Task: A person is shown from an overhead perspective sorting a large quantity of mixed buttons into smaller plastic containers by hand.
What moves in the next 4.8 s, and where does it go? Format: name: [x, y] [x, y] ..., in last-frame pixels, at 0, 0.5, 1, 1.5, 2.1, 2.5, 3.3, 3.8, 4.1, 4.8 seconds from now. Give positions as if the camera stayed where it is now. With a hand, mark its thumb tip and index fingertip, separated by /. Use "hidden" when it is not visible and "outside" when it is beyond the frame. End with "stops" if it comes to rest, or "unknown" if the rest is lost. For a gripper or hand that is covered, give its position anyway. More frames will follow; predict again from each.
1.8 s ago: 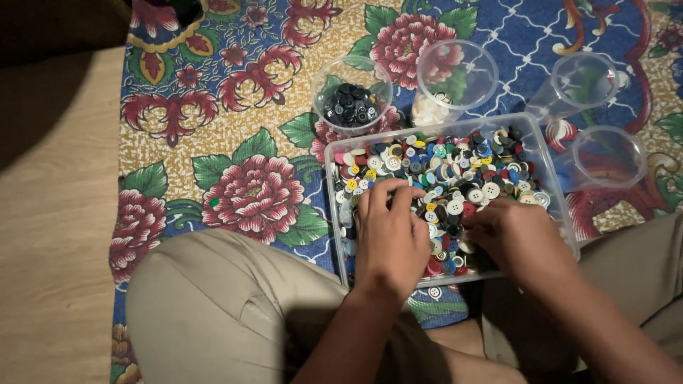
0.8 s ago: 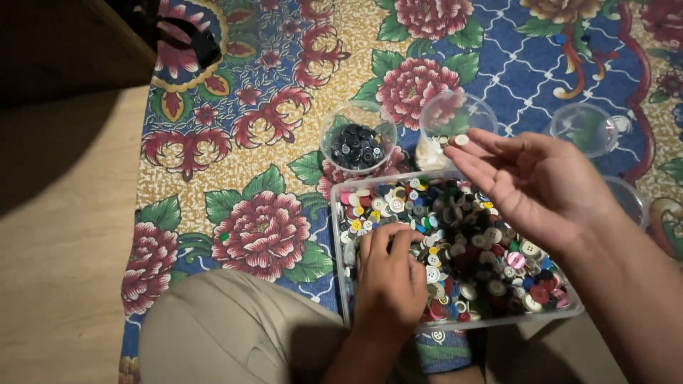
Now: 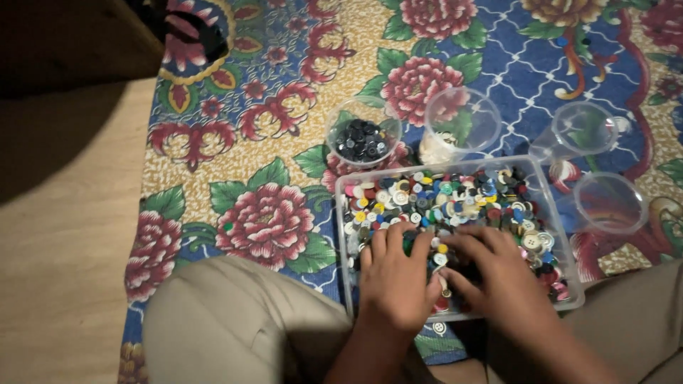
left hand: [435, 279]/[428, 234] [423, 265]/[434, 239] [411, 235]/[410, 207] [441, 239]/[440, 223] [485, 192]/[488, 187] [464, 202]/[464, 202] [432, 235]/[428, 212] [446, 184]/[447, 177] [451, 187]/[443, 191] [451, 191]/[447, 184]
right hand: [449, 276]/[445, 240] [486, 229]/[480, 213] [490, 252]/[464, 242] [470, 253]/[469, 238] [514, 237]/[501, 218] [470, 249]/[468, 210] [461, 241]/[471, 207] [477, 236]/[482, 200] [477, 239]/[476, 202] [497, 222]/[488, 200]

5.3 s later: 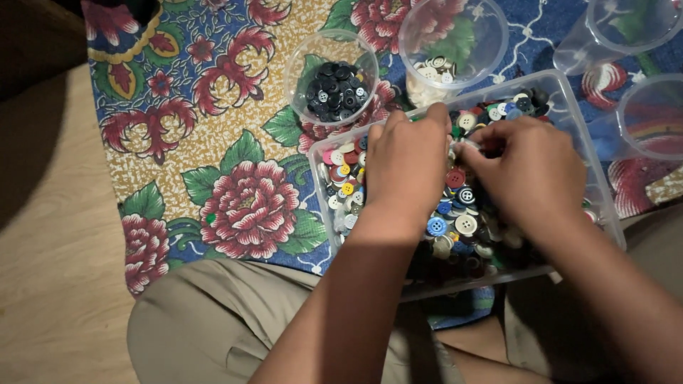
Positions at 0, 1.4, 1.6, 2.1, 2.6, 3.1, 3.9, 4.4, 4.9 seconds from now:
white rimmed button: [470, 145] [520, 158] [520, 156] [493, 154] [447, 58] hidden hidden hidden hidden
left hand: [436, 141]/[437, 132] [435, 161]/[438, 147] [410, 150]/[416, 137] [374, 145]/[369, 117] [406, 218]/[403, 188] [423, 223]/[413, 192] [403, 232]/[401, 204] [406, 258]/[393, 211] [416, 256]/[429, 230]
right hand: [466, 150]/[485, 153] [529, 166]/[519, 153] [535, 164]/[519, 154] [509, 158]/[497, 137] [511, 65]/[491, 55] [443, 247]/[450, 174] [466, 252]/[473, 202] [499, 212]/[479, 190] [459, 246]/[449, 223]

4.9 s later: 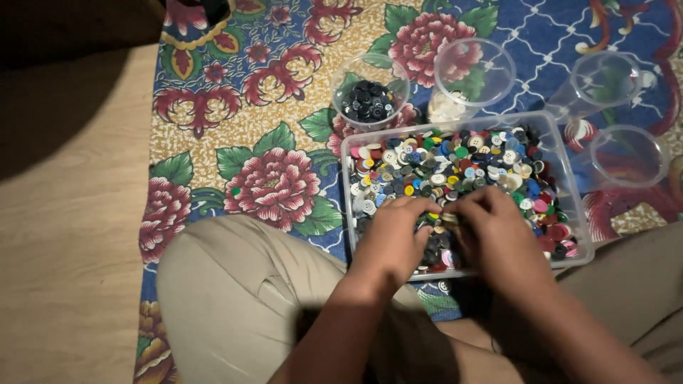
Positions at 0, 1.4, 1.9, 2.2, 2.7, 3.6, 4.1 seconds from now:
small white button: hidden hidden hidden [453, 185] [467, 180] [453, 180] hidden
left hand: [427, 232]/[439, 213] [409, 216]/[419, 184] [411, 219]/[420, 211] [410, 216]/[419, 210] [408, 218]/[418, 211] [411, 212]/[416, 195] [380, 189]/[370, 159]
right hand: [457, 236]/[451, 216] [448, 212]/[448, 195] [450, 194]/[451, 181] [466, 189]/[471, 189] [476, 187]/[482, 186] [461, 184]/[466, 182] [470, 205]/[472, 200]

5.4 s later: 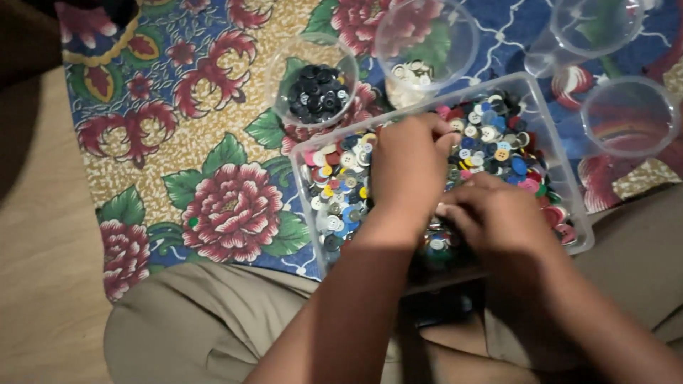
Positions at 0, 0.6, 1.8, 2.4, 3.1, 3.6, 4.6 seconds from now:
small white button: [442, 207] [478, 166] hidden hidden hidden hidden hidden
left hand: [453, 143]/[448, 139] [385, 193]/[385, 178] [338, 154]/[334, 148] [386, 204]/[379, 176] [381, 211]/[383, 204] [381, 223]/[387, 205] [377, 226]/[380, 204]
right hand: [447, 215]/[445, 208] [483, 182]/[464, 165] [476, 151]/[464, 134] [418, 244]/[420, 195] [465, 220]/[466, 172] [434, 216]/[434, 175] [417, 224]/[403, 182]

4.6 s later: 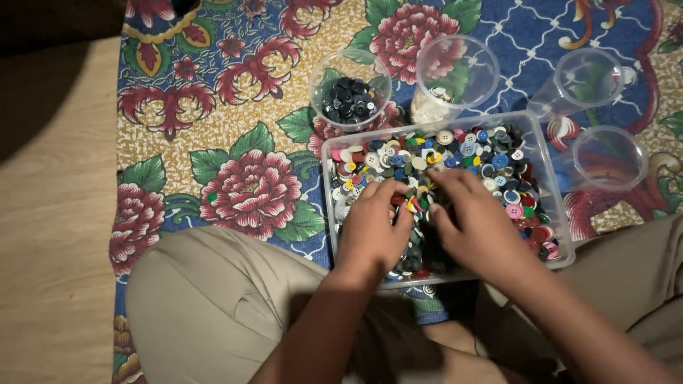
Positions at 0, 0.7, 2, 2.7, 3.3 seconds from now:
left hand: [401, 209]/[404, 193] [395, 211]/[400, 191] [400, 212]/[402, 182] [400, 212]/[404, 185] [417, 221]/[423, 198]
right hand: [435, 212]/[426, 177] [492, 180]/[493, 140] [491, 189]/[488, 161] [499, 176]/[503, 171] [485, 175]/[473, 171]

